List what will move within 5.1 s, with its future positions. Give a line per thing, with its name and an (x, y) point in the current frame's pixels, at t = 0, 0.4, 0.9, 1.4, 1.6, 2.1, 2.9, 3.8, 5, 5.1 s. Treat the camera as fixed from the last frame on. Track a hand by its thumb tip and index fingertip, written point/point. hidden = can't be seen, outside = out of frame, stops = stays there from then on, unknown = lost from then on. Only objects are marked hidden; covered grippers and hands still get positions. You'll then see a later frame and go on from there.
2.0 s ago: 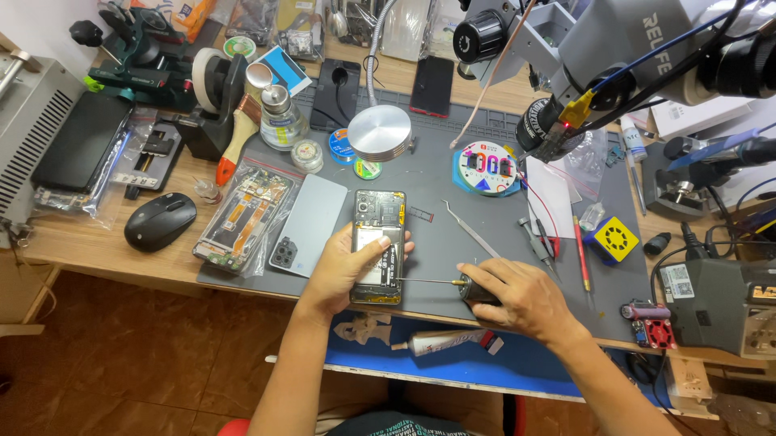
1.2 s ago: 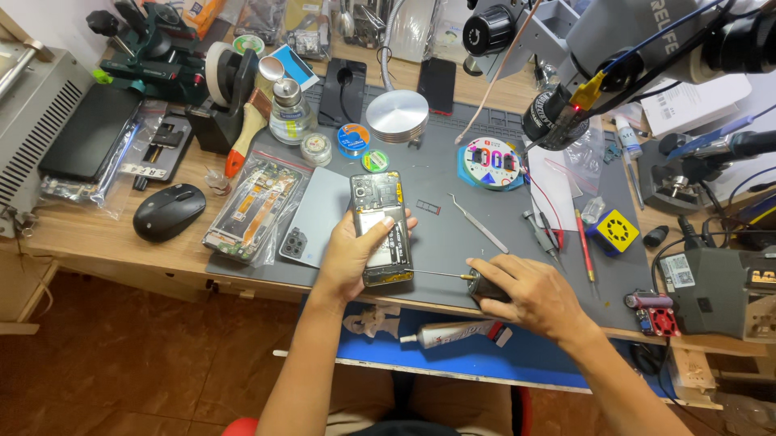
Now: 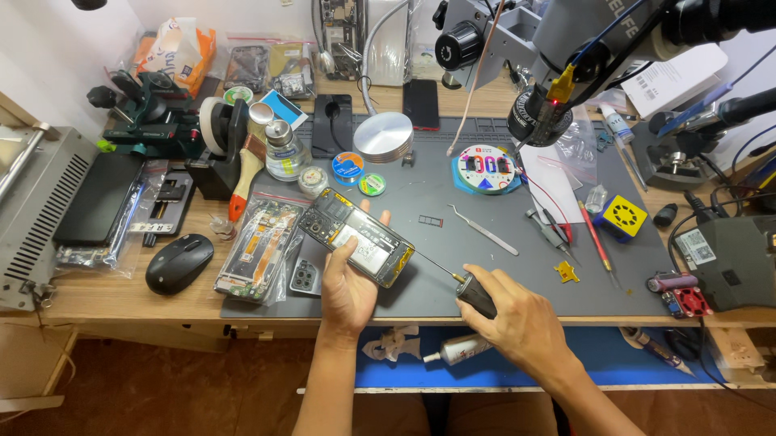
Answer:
black electric rotary tool with long thin bit: (475, 294) (474, 297) (473, 297) (470, 304) (470, 305) (467, 307) (464, 310) (464, 310) (480, 299) (485, 286)
left hand: (354, 239)/(347, 203) (355, 240)/(350, 202) (355, 240)/(351, 202) (354, 240)/(354, 204) (355, 241)/(357, 204) (353, 239)/(361, 204) (353, 239)/(361, 205) (351, 239)/(359, 204) (346, 239)/(358, 204) (349, 241)/(360, 210)
right hand: (464, 306)/(466, 269) (463, 307)/(465, 270) (464, 308)/(465, 272) (463, 316)/(461, 276) (462, 318)/(459, 276) (461, 320)/(457, 279) (454, 326)/(452, 283) (455, 326)/(453, 283) (465, 314)/(466, 271) (470, 302)/(473, 260)

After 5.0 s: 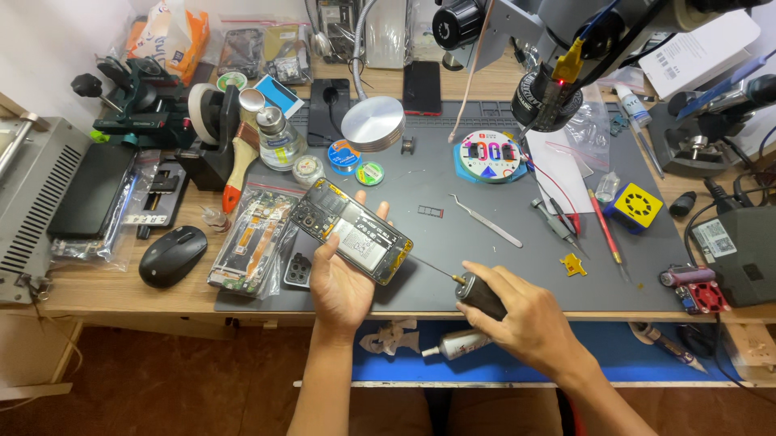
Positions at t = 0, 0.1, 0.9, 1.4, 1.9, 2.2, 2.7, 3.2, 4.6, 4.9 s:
smartphone with exposed internals: (352, 231) (353, 231) (379, 225) (384, 232) (360, 220) (363, 221) stops
black electric rotary tool with long thin bit: (479, 294) (485, 282) (452, 278) (484, 260) (476, 258) (476, 258) (476, 257) (470, 264) (462, 278) (462, 277)
left hand: (336, 234)/(351, 196) (341, 235)/(354, 203) (325, 235)/(354, 200) (316, 218)/(366, 207) (294, 227)/(333, 210) (298, 226)/(334, 210) (297, 226)/(334, 210) (303, 234)/(331, 206) (305, 233)/(343, 208) (306, 233)/(345, 207)
right hand: (463, 310)/(465, 266) (469, 298)/(472, 253) (428, 257)/(423, 247) (461, 231)/(454, 219) (462, 267)/(466, 230) (464, 267)/(468, 233) (464, 267)/(469, 232) (457, 275)/(459, 241) (450, 292)/(446, 252) (450, 292)/(447, 252)

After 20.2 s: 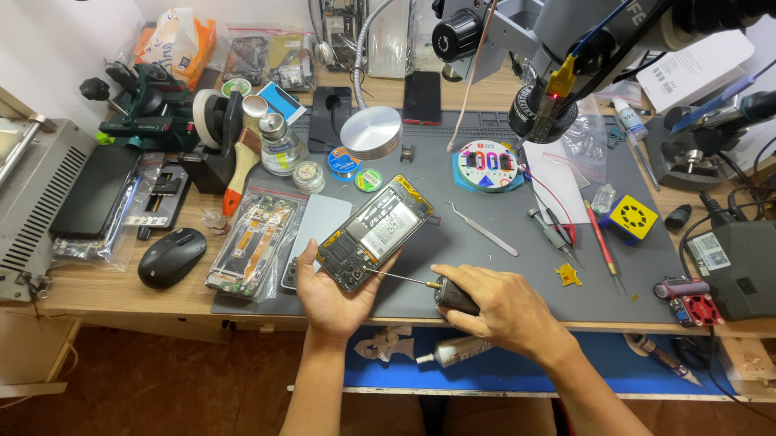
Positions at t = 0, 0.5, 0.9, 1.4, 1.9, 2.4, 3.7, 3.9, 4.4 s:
smartphone with exposed internals: (373, 234) (374, 234) (373, 233) (369, 233) (364, 231) (358, 226) (352, 226) stops
left hand: (311, 234)/(351, 218) (310, 232)/(353, 217) (311, 233)/(353, 218) (306, 231)/(347, 217) (299, 237)/(346, 212) (305, 242)/(336, 213) (315, 240)/(350, 207) stops

